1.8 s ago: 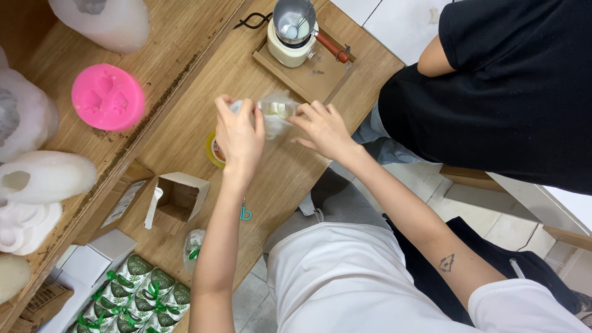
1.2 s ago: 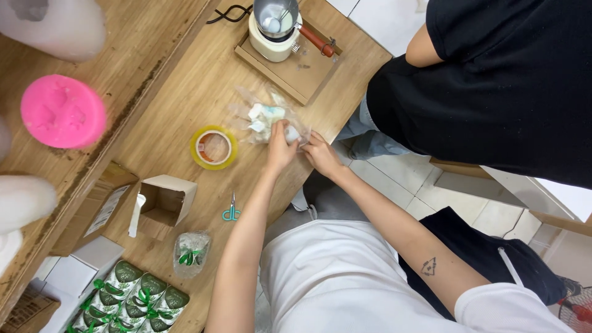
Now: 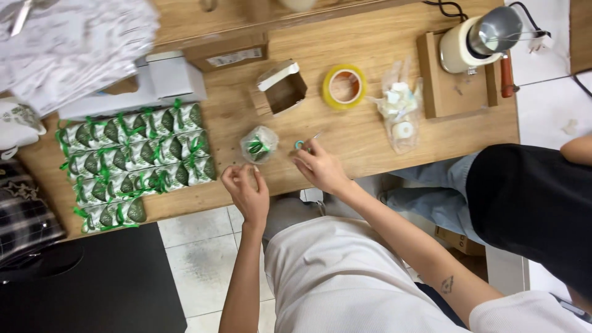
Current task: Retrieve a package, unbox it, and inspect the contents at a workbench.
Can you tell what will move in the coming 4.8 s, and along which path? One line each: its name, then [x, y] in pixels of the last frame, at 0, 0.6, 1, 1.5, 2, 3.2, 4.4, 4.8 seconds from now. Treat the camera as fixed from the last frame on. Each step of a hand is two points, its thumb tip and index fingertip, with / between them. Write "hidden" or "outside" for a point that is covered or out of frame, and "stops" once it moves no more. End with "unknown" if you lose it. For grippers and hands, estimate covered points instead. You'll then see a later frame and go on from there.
green and white gift box with ribbon: [259, 145] [246, 145] [255, 151] [272, 166] [279, 184] [176, 233] [165, 202] [150, 208]
bubble wrap pouch: [259, 146] [245, 147] [255, 152] [271, 167] [282, 182] [129, 249] [87, 274] [84, 274]
left hand: [260, 171]/[252, 165] [264, 165]/[224, 143] [269, 165]/[239, 141] [276, 183]/[260, 151] [252, 201]/[249, 178] [96, 265]/[106, 264] [62, 294]/[78, 299] [60, 294]/[75, 301]
right hand: [297, 163]/[293, 155] [259, 152]/[261, 151] [263, 160]/[258, 152] [275, 169]/[274, 160] [295, 179]/[289, 174] [180, 232]/[187, 240] [162, 207]/[171, 204] [143, 215]/[151, 212]

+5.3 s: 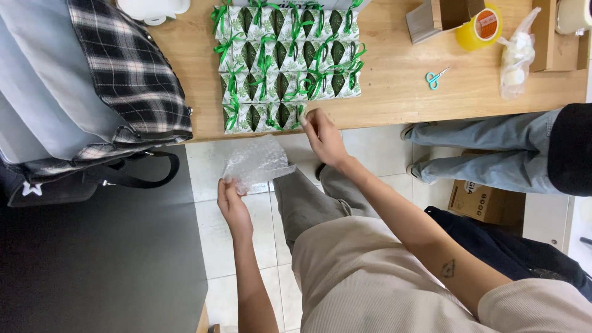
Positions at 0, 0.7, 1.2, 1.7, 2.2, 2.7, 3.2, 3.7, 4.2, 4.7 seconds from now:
bubble wrap pouch: [256, 162] [342, 145] [440, 154] [504, 153] [496, 121] [478, 77] [480, 78] [516, 81] [483, 78] [486, 59]
left hand: [228, 181]/[238, 183] [317, 160]/[306, 135] [440, 158]/[433, 137] [491, 135]/[482, 137] [477, 88]/[472, 108] [472, 81]/[459, 65] [473, 84]/[463, 76] [499, 70]/[497, 71] [481, 93]/[471, 84] [481, 69]/[472, 64]
right hand: [304, 121]/[310, 122] [367, 136]/[370, 129] [444, 145]/[432, 143] [525, 136]/[504, 141] [526, 106]/[513, 105] [502, 52]/[506, 42] [496, 72]/[484, 69] [529, 65]/[536, 71] [518, 50]/[494, 47] [496, 57]/[497, 46]

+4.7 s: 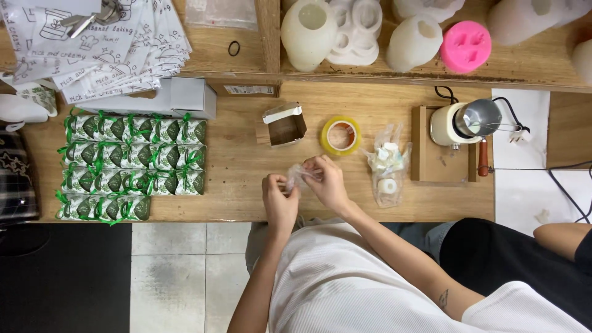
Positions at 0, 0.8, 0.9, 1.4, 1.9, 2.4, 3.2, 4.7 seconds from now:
small white cardboard box: [284, 126] [284, 126] [284, 125] [282, 122] [274, 127] [272, 133] [276, 130] [276, 130]
left hand: [294, 185]/[281, 180] [278, 147]/[253, 131] [276, 142]/[243, 133] [262, 135]/[259, 118] [278, 139]/[257, 119] [279, 154]/[245, 123] [279, 150]/[247, 125] [282, 155]/[258, 124]
right hand: [306, 176]/[306, 166] [284, 145]/[287, 126] [292, 133]/[293, 105] [292, 107]/[294, 94] [273, 133]/[269, 108] [266, 156]/[260, 126] [269, 147]/[257, 128] [288, 156]/[264, 138]

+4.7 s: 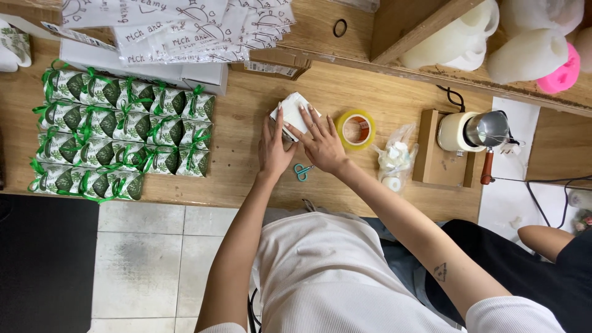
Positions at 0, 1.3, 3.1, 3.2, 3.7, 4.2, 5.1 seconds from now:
small white cardboard box: [294, 117] [202, 74] [119, 229] [119, 229] hidden hidden hidden
left hand: [298, 144]/[280, 108] [227, 69]/[175, 53] unknown
right hand: [306, 146]/[286, 125] [319, 182]/[331, 156] [232, 278]/[220, 261] [201, 305]/[185, 290] outside outside outside

